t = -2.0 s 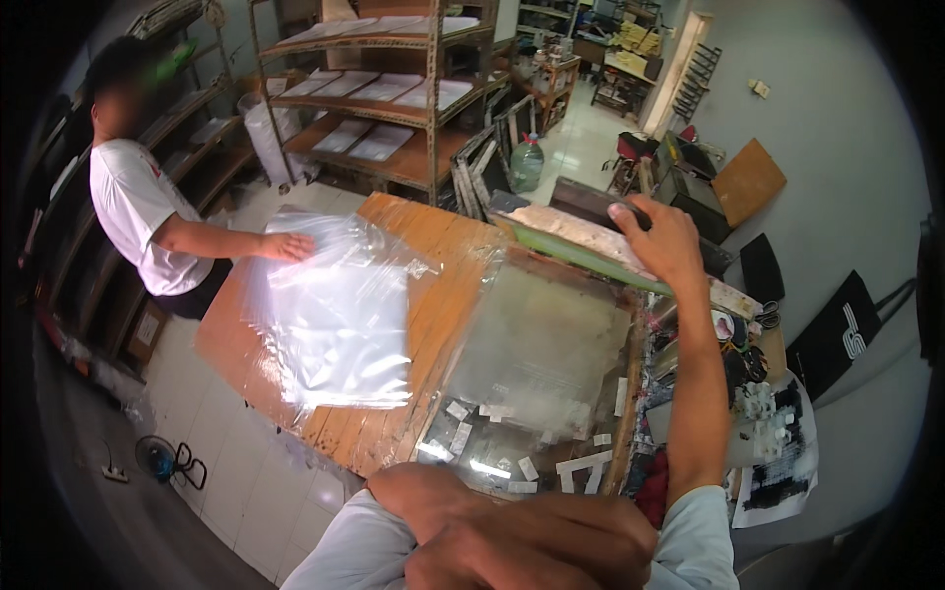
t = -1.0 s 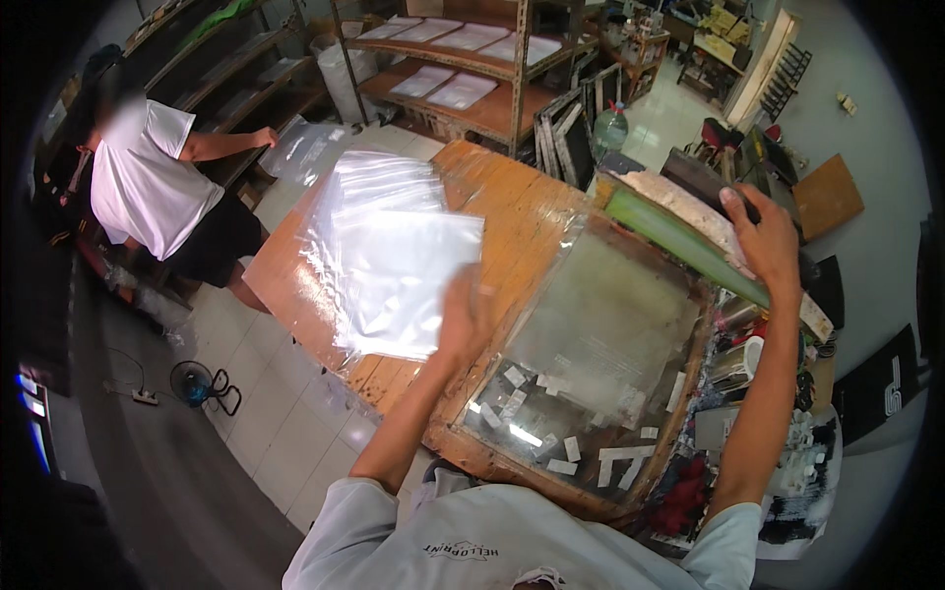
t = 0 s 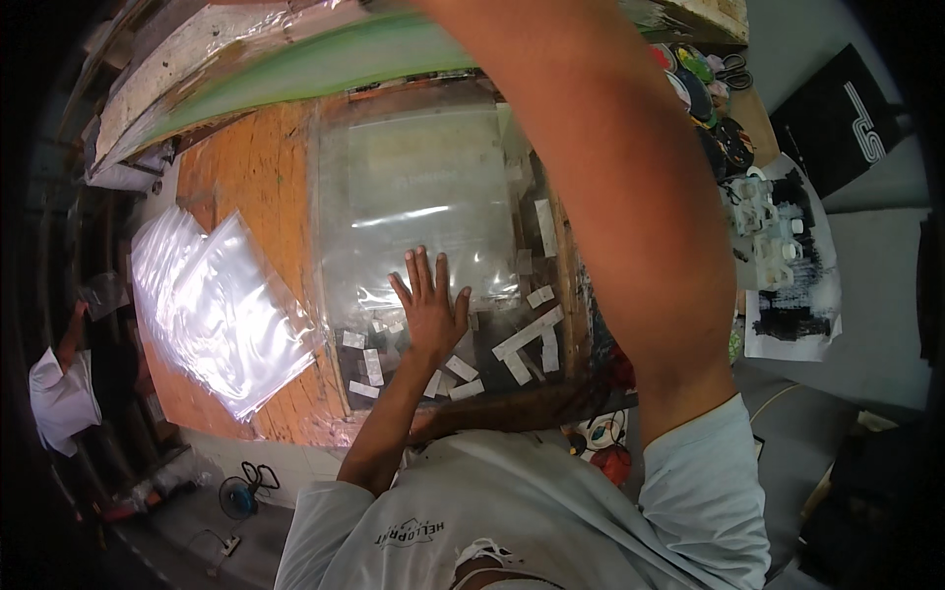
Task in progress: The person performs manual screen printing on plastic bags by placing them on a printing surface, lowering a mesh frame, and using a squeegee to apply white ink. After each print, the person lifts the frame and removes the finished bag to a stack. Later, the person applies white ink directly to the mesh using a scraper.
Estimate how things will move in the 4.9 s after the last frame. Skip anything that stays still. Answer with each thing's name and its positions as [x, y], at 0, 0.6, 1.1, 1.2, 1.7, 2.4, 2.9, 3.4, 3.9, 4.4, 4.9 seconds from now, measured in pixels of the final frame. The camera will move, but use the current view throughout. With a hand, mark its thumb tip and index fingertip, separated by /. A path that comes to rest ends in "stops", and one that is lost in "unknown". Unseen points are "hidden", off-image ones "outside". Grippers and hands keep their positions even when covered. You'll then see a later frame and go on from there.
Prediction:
red screen printing frame with mesh: [354, 52] [345, 77] [421, 222] [425, 216] [425, 214] [430, 213] [405, 217] [301, 186] [280, 77] [294, 116] [319, 99]
dark squeegee: [273, 0] [269, 17] [441, 305] [441, 298] [440, 270] [428, 124] [434, 325] [294, 102] outside [275, 38] [266, 45]
clear plastic bag: [421, 229] [414, 238] hidden hidden hidden hidden hidden [427, 252] [418, 212] [185, 306] hidden
clear plastic bag: [236, 313] [236, 313] [236, 313] [236, 313] [236, 313] [236, 313] [236, 313] [236, 313] [236, 313] [240, 324] [407, 239]
left hand: [463, 289]/[439, 256] [469, 303]/[445, 271] [377, 366]/[399, 349] [389, 349]/[408, 341] [401, 345]/[412, 342] [407, 357]/[407, 361] [390, 362]/[386, 350] [352, 188]/[341, 173] [322, 197]/[321, 188] [213, 329]/[192, 330] [488, 250]/[472, 213]
right hand: outside outside [427, 310]/[404, 274] [439, 305]/[410, 273] [441, 274]/[407, 247] [426, 132]/[395, 104] [432, 331]/[392, 295] [237, 126]/[298, 56] outside [246, 35]/outside [213, 28]/[309, 13]

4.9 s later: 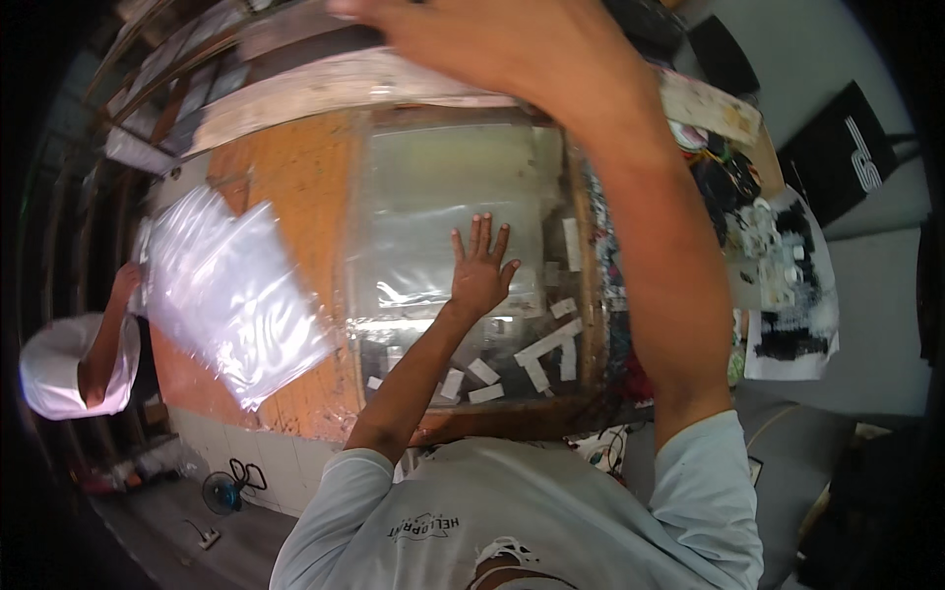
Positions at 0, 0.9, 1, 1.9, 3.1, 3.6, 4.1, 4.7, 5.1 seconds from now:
red screen printing frame with mesh: [443, 81] [479, 92] [471, 89] [465, 220] [461, 215] [478, 135] [495, 64] [441, 39] [497, 51]
dark squeegee: [406, 22] [412, 25] [409, 23] [474, 314] [476, 296] hidden hidden outside outside
clear plastic bag: [440, 243] [451, 238] [449, 237] hidden hidden [472, 230] [380, 239] [213, 275] hidden
clear plastic bag: [258, 302] [258, 302] [258, 302] [258, 302] [258, 302] [258, 302] [258, 302] [326, 282] [461, 224]
left hand: [516, 263]/[503, 226] [494, 310]/[477, 276] [494, 310]/[477, 276] [415, 341]/[431, 342] [369, 344]/[374, 324] [408, 171]/[405, 159] [289, 232]/[285, 229] [417, 295]/[395, 264] [525, 283]/[521, 237]
right hand: outside/[442, 9] outside/[446, 29] outside/[446, 32] [474, 313]/[448, 284] [443, 311]/[435, 247] unknown

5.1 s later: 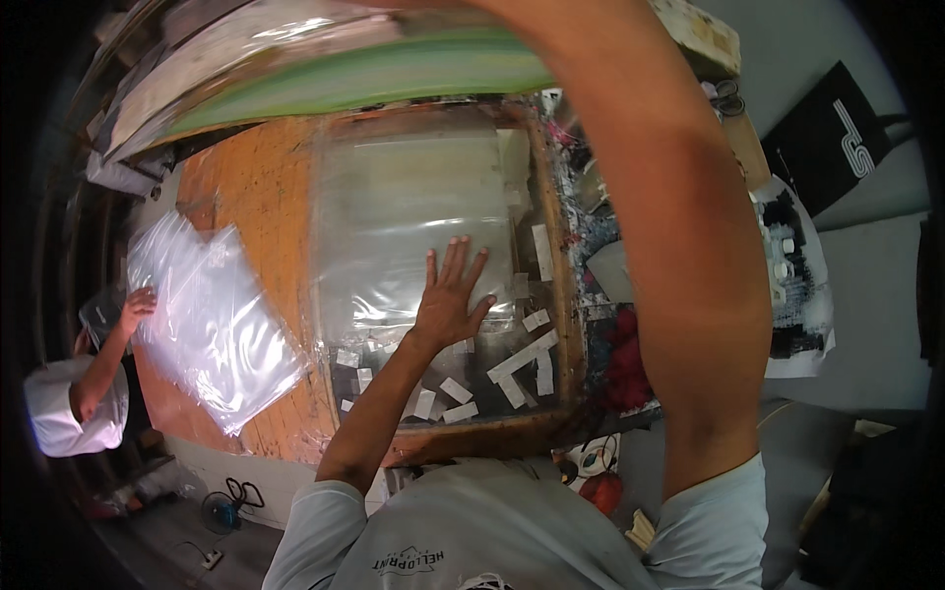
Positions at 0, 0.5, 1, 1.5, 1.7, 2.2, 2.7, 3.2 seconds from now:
red screen printing frame with mesh: [399, 62] [396, 75] [373, 219] [420, 234] [416, 234] [414, 239] [426, 232] [420, 233]
dark squeegee: outside [364, 83] [399, 202] [432, 153] [417, 144] [435, 335] [440, 313] [427, 152]
clear plastic bag: [416, 243] [415, 250] [394, 307] hidden hidden hidden hidden hidden
left hand: [491, 297]/[481, 249] [460, 332]/[438, 300] [444, 351]/[410, 306] [390, 382]/[398, 386] [393, 389]/[399, 392] [398, 377]/[404, 368] [398, 376]/[409, 363] [406, 381]/[405, 382]
right hand: outside outside [321, 214]/[350, 141] [437, 158]/[415, 141] [416, 151]/[395, 133] [438, 341]/[407, 312] [439, 320]/[408, 293] [418, 161]/[399, 128]

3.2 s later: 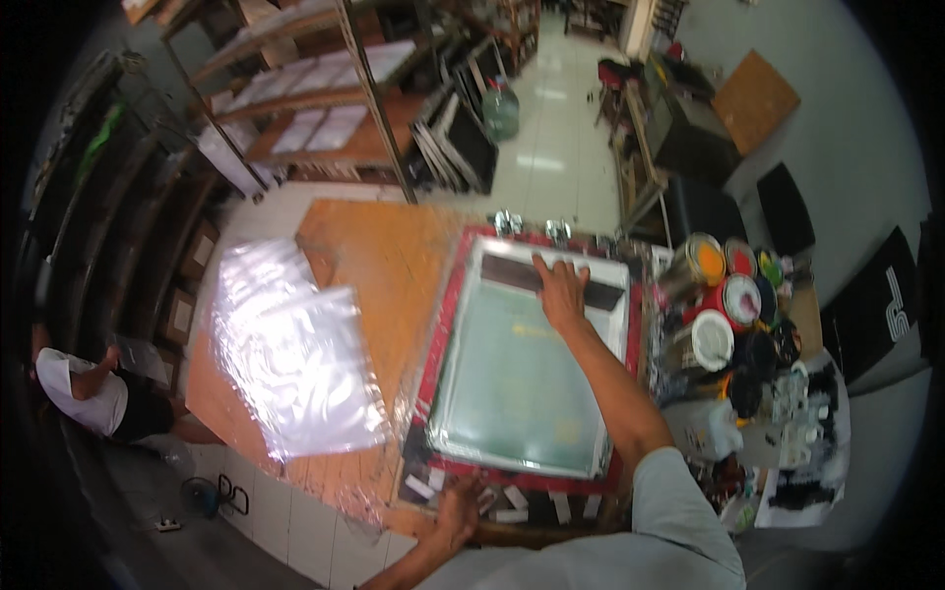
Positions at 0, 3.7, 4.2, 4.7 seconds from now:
red screen printing frame with mesh: [529, 354] hidden hidden [573, 200]
dark squeegee: [552, 283] hidden hidden [626, 82]
clear plastic bag: hidden [398, 418] [370, 396] [271, 346]
left hand: [476, 474]/[472, 474] [319, 385]/[315, 374] [307, 390]/[301, 379] [308, 384]/[292, 377]

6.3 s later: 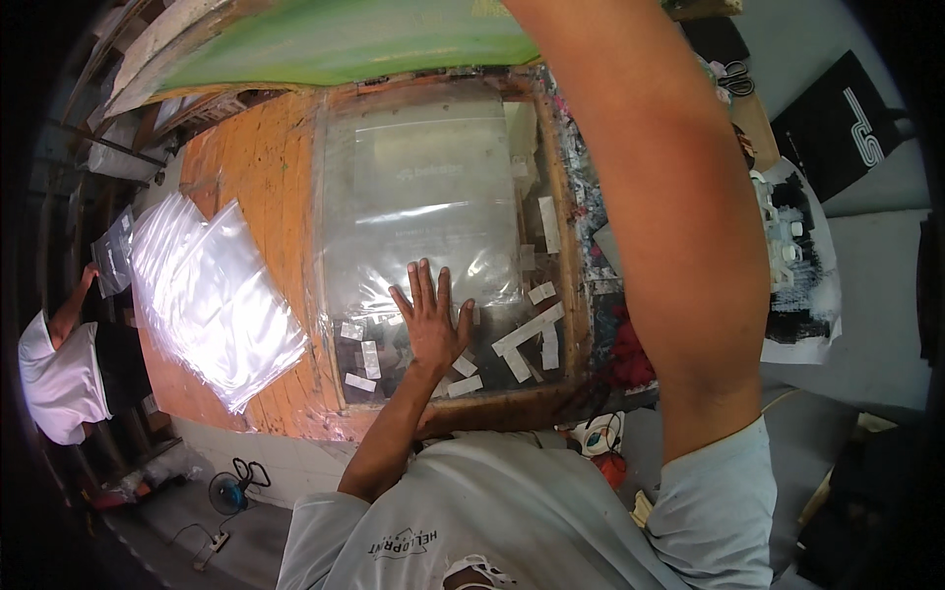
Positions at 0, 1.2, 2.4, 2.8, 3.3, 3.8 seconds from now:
red screen printing frame with mesh: hidden [434, 203] [435, 204] [431, 207] [389, 196] [256, 90]
dark squeegee: hidden [434, 95] [438, 180] [439, 177] [418, 279] [280, 2]
left hand: [468, 303]/[444, 270] [406, 357]/[408, 358] [410, 350]/[416, 342] [412, 348]/[406, 352] [369, 338]/[367, 319] [369, 160]/[364, 150]

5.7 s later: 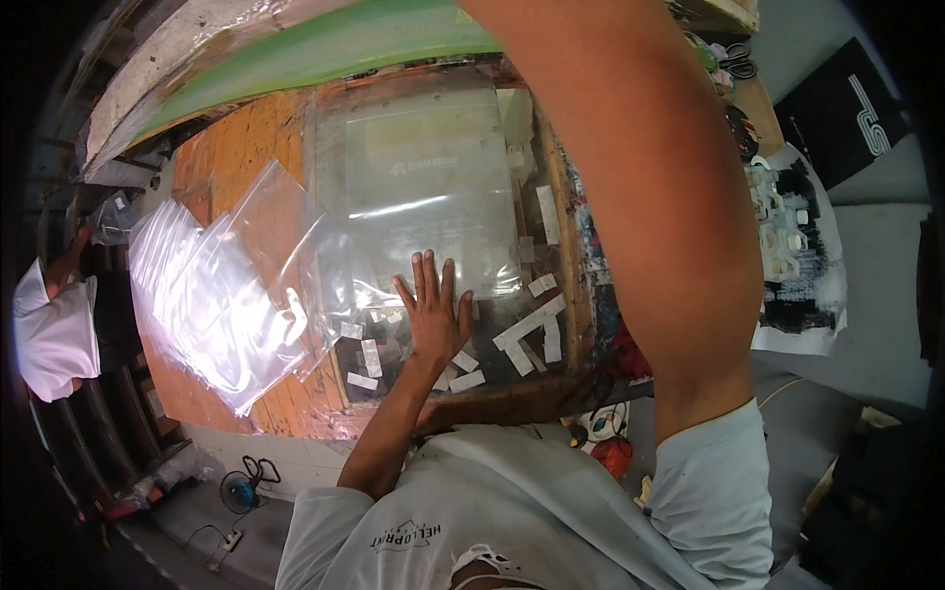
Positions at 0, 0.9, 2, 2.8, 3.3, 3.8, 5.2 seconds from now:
red screen printing frame with mesh: [354, 41] [316, 77] [427, 200] [416, 200] [330, 198] [252, 43] hidden
dark squeegee: hidden outside [434, 196] [436, 245] [362, 131] hidden hidden
clear plastic bag: [418, 214] [358, 275] hidden hidden [396, 272] [420, 196] hidden
clear plastic bag: [258, 280] [244, 312] [242, 293] [242, 293] [242, 293] [242, 293] [414, 216]
left hand: [466, 295]/[447, 262] [290, 341]/[277, 333] [398, 337]/[407, 340] [392, 342]/[396, 345] [317, 218]/[321, 196] [351, 154]/[347, 148] [466, 293]/[440, 258]

